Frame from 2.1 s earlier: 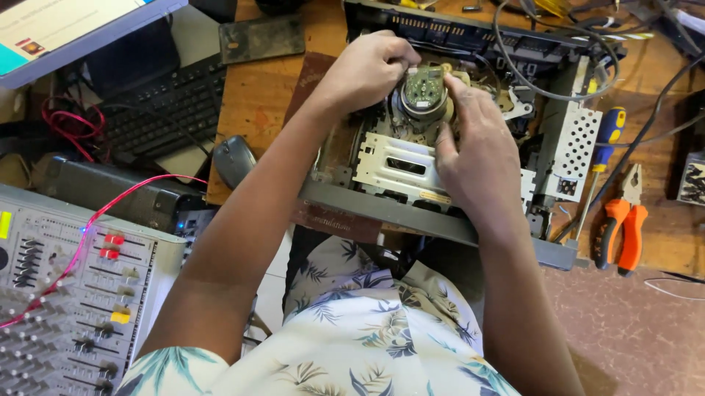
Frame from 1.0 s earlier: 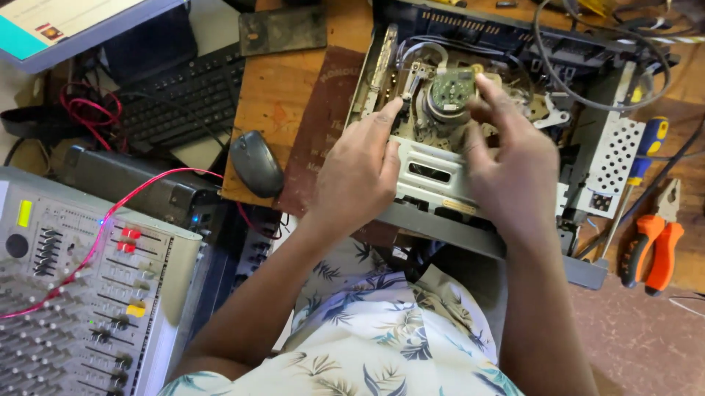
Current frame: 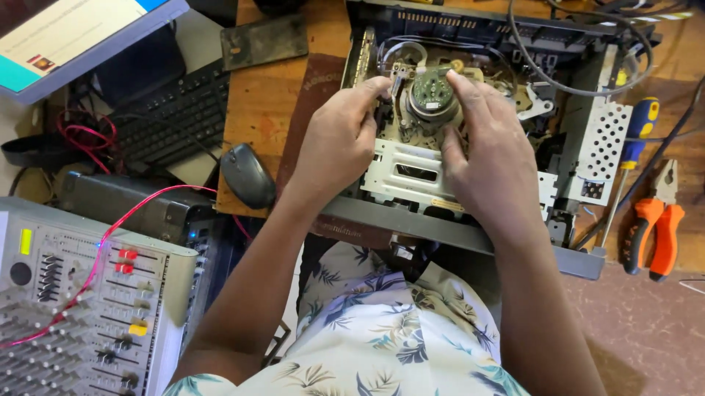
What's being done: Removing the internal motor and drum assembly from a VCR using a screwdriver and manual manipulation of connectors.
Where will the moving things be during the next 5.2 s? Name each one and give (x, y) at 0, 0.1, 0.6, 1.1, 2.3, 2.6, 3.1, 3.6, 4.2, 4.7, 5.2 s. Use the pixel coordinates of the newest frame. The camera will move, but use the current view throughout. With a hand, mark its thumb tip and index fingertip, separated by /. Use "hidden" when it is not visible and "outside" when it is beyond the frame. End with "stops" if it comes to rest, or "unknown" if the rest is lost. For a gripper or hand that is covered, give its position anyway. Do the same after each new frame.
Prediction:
left hand: (364, 115)/(388, 77) (365, 111)/(388, 76) (368, 112)/(391, 73) (369, 114)/(391, 74) (409, 112)/(422, 113) (462, 133)/(454, 144) (454, 126)/(442, 145) (439, 125)/(460, 140) (445, 123)/(455, 138) (443, 120)/(442, 136) (441, 119)/(444, 136)
right hand: (443, 133)/(452, 73) (450, 133)/(454, 76) (459, 137)/(448, 80) (457, 128)/(459, 76) (561, 208)/(542, 172) (562, 206)/(539, 172) (558, 205)/(536, 170) stops

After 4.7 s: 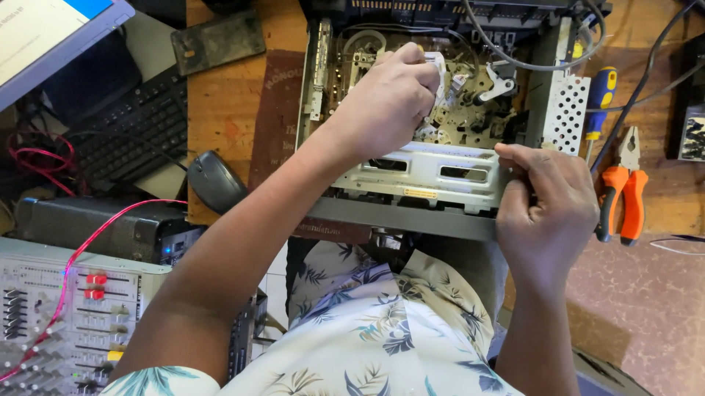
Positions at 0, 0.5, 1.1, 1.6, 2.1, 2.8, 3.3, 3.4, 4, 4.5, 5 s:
left hand: (411, 107)/(412, 123) (408, 106)/(413, 123) (448, 67)/(456, 84) (440, 78)/(457, 81) (454, 86)/(464, 90) (486, 110)/(480, 93) (484, 111)/(478, 98) (484, 112)/(473, 106) (471, 92)/(473, 95) (467, 81)/(498, 59) (460, 67)/(478, 69)
right hand: (527, 179)/(502, 150) (526, 181)/(502, 151) (524, 179)/(503, 151) (537, 174)/(522, 142) (527, 174)/(514, 148) (525, 171)/(509, 149) (522, 171)/(506, 150) (526, 174)/(510, 149) (498, 103)/(513, 81) stops

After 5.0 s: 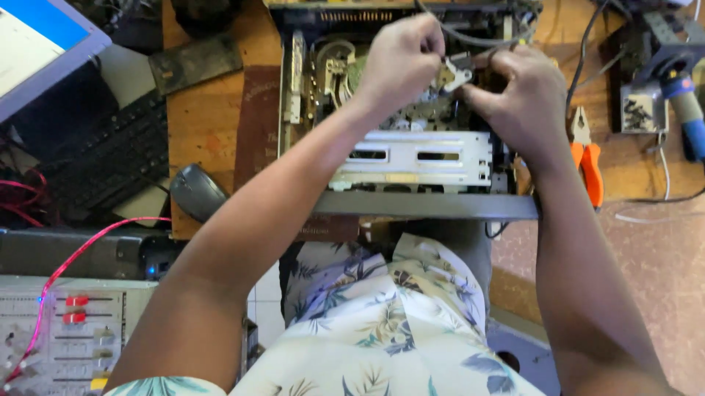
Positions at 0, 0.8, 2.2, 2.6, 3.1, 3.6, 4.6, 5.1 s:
left hand: (424, 57)/(440, 57) (432, 65)/(438, 60) (434, 52)/(437, 56) (440, 52)/(445, 59) (442, 51)/(442, 55) (433, 65)/(440, 58) (375, 136)/(375, 132) (376, 142)/(380, 125)
right hand: (458, 87)/(472, 64) (458, 85)/(469, 42) (462, 82)/(480, 47) (456, 89)/(475, 50) (465, 83)/(477, 47) (506, 64)/(486, 50) (505, 68)/(482, 59) (456, 100)/(450, 70)

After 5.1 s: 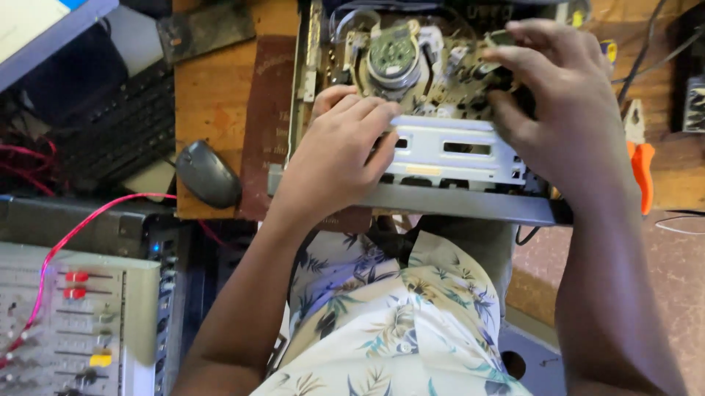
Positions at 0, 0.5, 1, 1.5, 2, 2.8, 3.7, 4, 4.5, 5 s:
blue and yellow screwdriver: (609, 53) (609, 53) (609, 53) (609, 53) (609, 53) (609, 53) (609, 53) (601, 103) (625, 101) outside
right hand: (494, 91)/(489, 55) (483, 81)/(478, 60) (477, 89)/(476, 54) (479, 77)/(473, 58) (419, 102)/(429, 90) (528, 70)/(502, 55) (608, 127)/(629, 117) (600, 125)/(613, 111) (622, 115)/(624, 97) (654, 150)/(629, 122)

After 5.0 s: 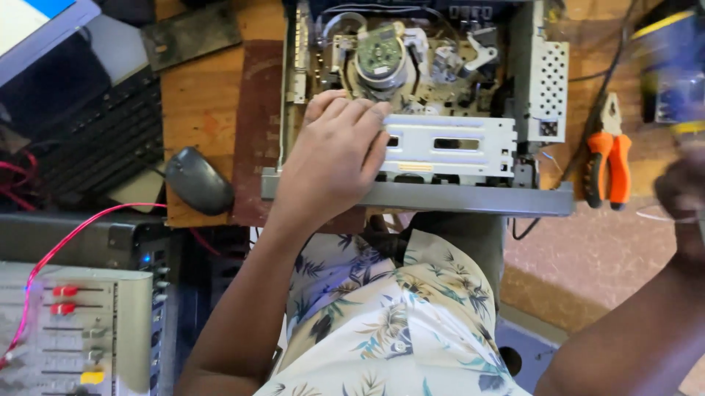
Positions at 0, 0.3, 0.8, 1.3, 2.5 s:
blue and yellow screwdriver: (683, 110) (672, 39) (524, 9) (496, 16) (454, 65)
left hand: (391, 133)/(393, 110) (388, 132)/(392, 111) (387, 132)/(393, 111) (386, 130)/(393, 112) (462, 82)/(422, 93)
right hand: (634, 140)/(609, 115) (642, 35)/(631, 29) (512, 27)/(524, 13) (480, 34)/(492, 26) outside/(526, 11)

